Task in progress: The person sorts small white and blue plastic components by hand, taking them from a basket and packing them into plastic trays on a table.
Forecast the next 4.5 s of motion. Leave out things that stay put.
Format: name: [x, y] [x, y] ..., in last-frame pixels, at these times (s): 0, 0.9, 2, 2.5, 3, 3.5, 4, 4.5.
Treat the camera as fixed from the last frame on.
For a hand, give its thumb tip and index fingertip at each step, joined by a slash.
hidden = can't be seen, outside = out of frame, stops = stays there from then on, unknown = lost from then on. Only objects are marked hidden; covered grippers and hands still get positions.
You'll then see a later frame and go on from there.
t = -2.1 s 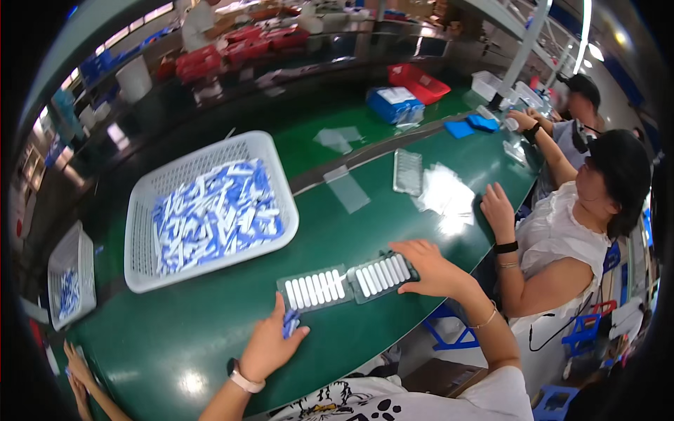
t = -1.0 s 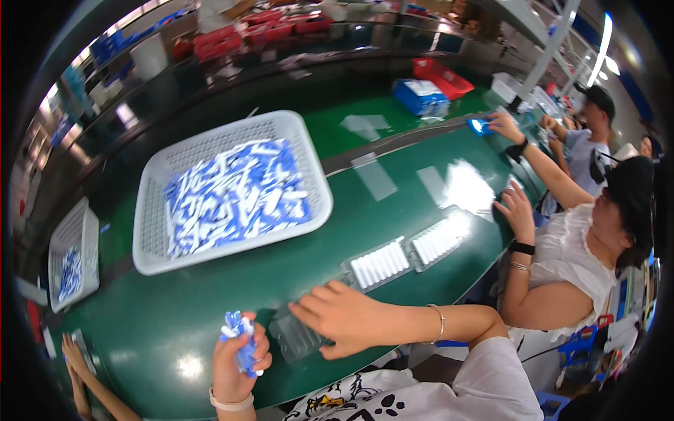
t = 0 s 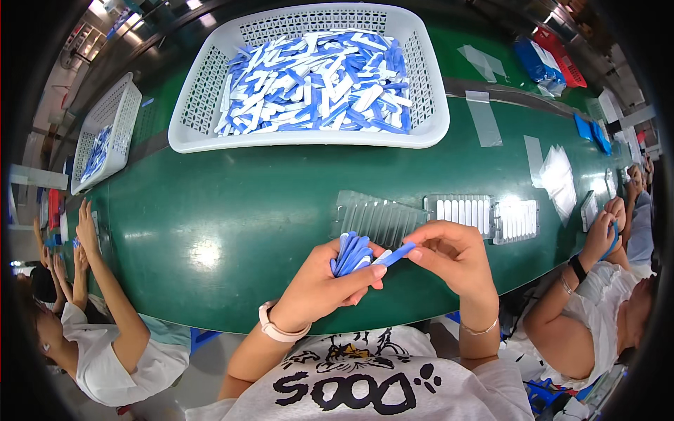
bunch of blue and white plastic sticks: [353, 256] [346, 254] [343, 257] [343, 260] [344, 262] [338, 263] [335, 261] [328, 259]
blue and white plastic stick: [396, 255] [416, 226] [412, 244] stops
blue and white plastic stick: hidden hidden [426, 235] [404, 240] stops
blue and white plastic stick: hidden hidden hidden hidden [387, 271] [395, 238] stops
left hand: [382, 267]/[382, 258] [368, 258]/[373, 251] [369, 261]/[366, 248] [364, 259]/[361, 243] [368, 266]/[367, 249] [355, 274]/[360, 242] [358, 266]/[359, 255] [340, 256]/[350, 248]
right hand: [410, 252]/[406, 239] [432, 217]/[435, 215] [426, 242]/[432, 234] [410, 264]/[408, 243] [393, 274]/[394, 260] [399, 222]/[415, 208] [384, 260]/[379, 251] [391, 215]/[398, 206]

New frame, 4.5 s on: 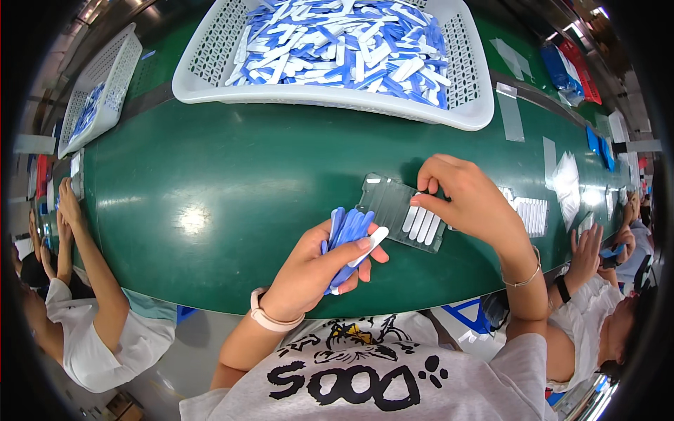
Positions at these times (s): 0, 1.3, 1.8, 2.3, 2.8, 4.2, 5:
bunch of blue and white plastic sticks: [350, 240] [337, 244] [339, 239] [339, 240] [336, 235] [340, 248] [335, 247]
left hand: [367, 238]/[373, 229] [360, 262]/[364, 244] [365, 251]/[362, 243] [366, 251]/[364, 244] [361, 241]/[368, 243] [367, 248]/[350, 236] [364, 245]/[347, 233]
right hand: [417, 198]/[424, 189] [410, 204]/[422, 195] [412, 212]/[420, 193] [404, 211]/[414, 188] [400, 238]/[395, 231] [390, 201]/[391, 177] [385, 225]/[386, 198]

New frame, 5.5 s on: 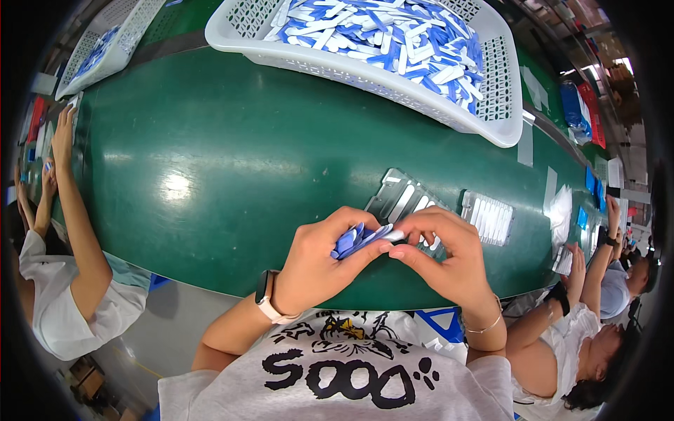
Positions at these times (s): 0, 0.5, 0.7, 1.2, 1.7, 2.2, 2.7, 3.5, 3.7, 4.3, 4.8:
bunch of blue and white plastic sticks: [358, 240] [343, 219] [344, 217] [354, 218] [351, 216] [328, 208] [312, 204] [354, 217] [386, 230] [343, 247] [376, 228]
clear slotted plastic tray: [410, 209] [410, 209] [410, 209] [410, 209] [410, 209] [411, 209] [410, 208] [513, 212] stops
left hand: [384, 243]/[369, 226] [377, 231]/[372, 224] [374, 227]/[369, 220] [373, 225]/[380, 221] [374, 222]/[378, 227] [347, 205]/[353, 208] [329, 198]/[334, 197] [365, 220]/[369, 220] [392, 238]/[395, 243] [380, 196]/[381, 205] [395, 176]/[397, 194]
right hand: [394, 256]/[398, 228] [408, 269]/[411, 281] [425, 216]/[431, 208] [407, 215]/[409, 200] [403, 228]/[402, 216] [389, 233]/[394, 218] [387, 226]/[404, 168] [448, 245]/[477, 178] [406, 245]/[425, 161] [378, 246]/[359, 181] [359, 267]/[402, 155]

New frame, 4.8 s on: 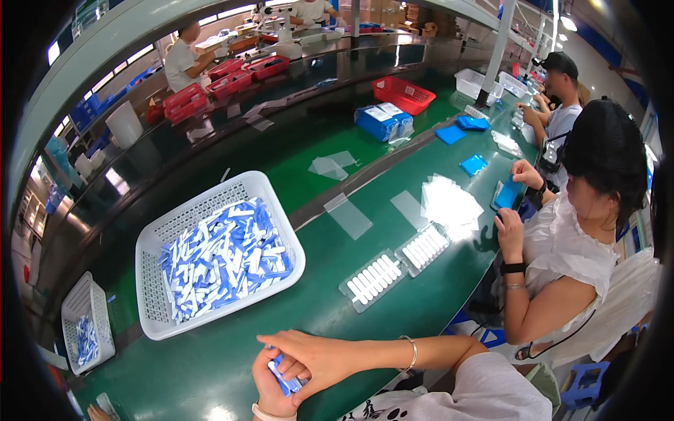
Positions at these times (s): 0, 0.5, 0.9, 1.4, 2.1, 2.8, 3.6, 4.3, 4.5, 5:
bunch of blue and white plastic sticks: [284, 375] [281, 364] [285, 370] [283, 371] [283, 372] [286, 376] [286, 369] [281, 363] [280, 362] [284, 352]
left hand: [272, 344]/[277, 352] [246, 336]/[278, 357] [250, 336]/[276, 354] [254, 336]/[276, 362] [261, 339]/[275, 362] [269, 343]/[283, 360] [275, 344]/[287, 353] [262, 329]/[282, 338] [260, 337]/[290, 332] [288, 346]/[291, 333]
right hand: [300, 397]/[260, 335] [296, 382]/[260, 332] [304, 394]/[269, 346] [291, 388]/[270, 352] [294, 391]/[267, 348] [300, 385]/[276, 351] [291, 387]/[268, 342] [284, 387]/[261, 343] [294, 384]/[263, 347] [299, 370]/[270, 326]

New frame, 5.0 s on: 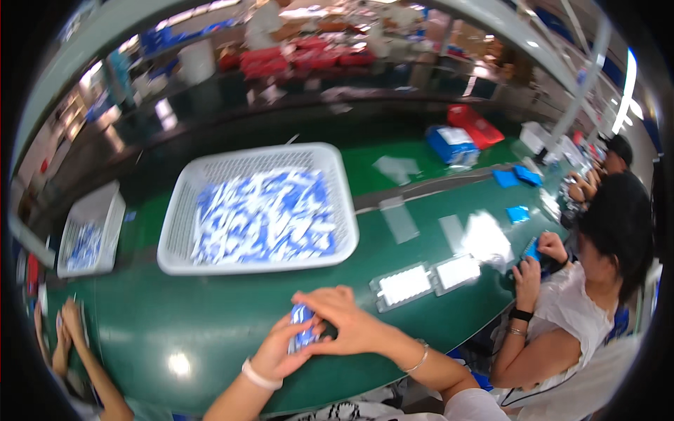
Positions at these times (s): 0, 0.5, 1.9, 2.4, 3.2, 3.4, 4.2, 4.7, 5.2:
bunch of blue and white plastic sticks: [302, 325] [306, 326] [289, 331] [296, 336] [276, 330] [283, 334] [266, 341] [280, 338] [301, 352]
clear slotted plastic tray: hidden hidden hidden [538, 239] [538, 239] [538, 239] [454, 213] [348, 340] [332, 336]
left hand: [308, 320]/[315, 309] [325, 331]/[322, 317] [296, 332]/[304, 332] [280, 347]/[305, 321] [256, 315]/[293, 326] [278, 319]/[305, 330] [273, 341]/[285, 327] [295, 341]/[295, 331] [322, 352]/[316, 346]
right hand: [309, 347]/[300, 296] [328, 316]/[319, 303] [308, 328]/[305, 317] [309, 319]/[306, 312] [309, 320]/[305, 307] [352, 320]/[352, 298] [469, 216]/[453, 199] [367, 358]/[354, 318] [322, 344]/[319, 336]

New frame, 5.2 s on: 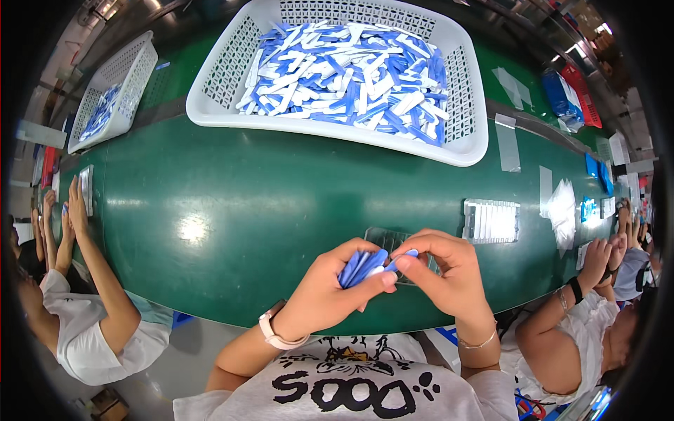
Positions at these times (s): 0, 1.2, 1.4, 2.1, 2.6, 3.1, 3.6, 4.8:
bunch of blue and white plastic sticks: [364, 268] [372, 260] [383, 261] stops
blue and white plastic stick: [402, 260] [438, 260] stops
blue and white plastic stick: hidden hidden hidden [431, 270] [420, 261] stops
left hand: [395, 279]/[384, 264] [394, 270]/[386, 275] [406, 272]/[390, 272] [400, 271]/[395, 273] [399, 274]/[390, 272] [404, 274]/[394, 271] [403, 275]/[394, 284] [406, 274]/[396, 282]
right hand: [398, 266]/[397, 254] [438, 256]/[445, 243] [430, 266]/[440, 250] [446, 266]/[449, 259] [432, 252]/[435, 235] [434, 262]/[432, 246] [440, 275]/[444, 268] [424, 279]/[426, 260]

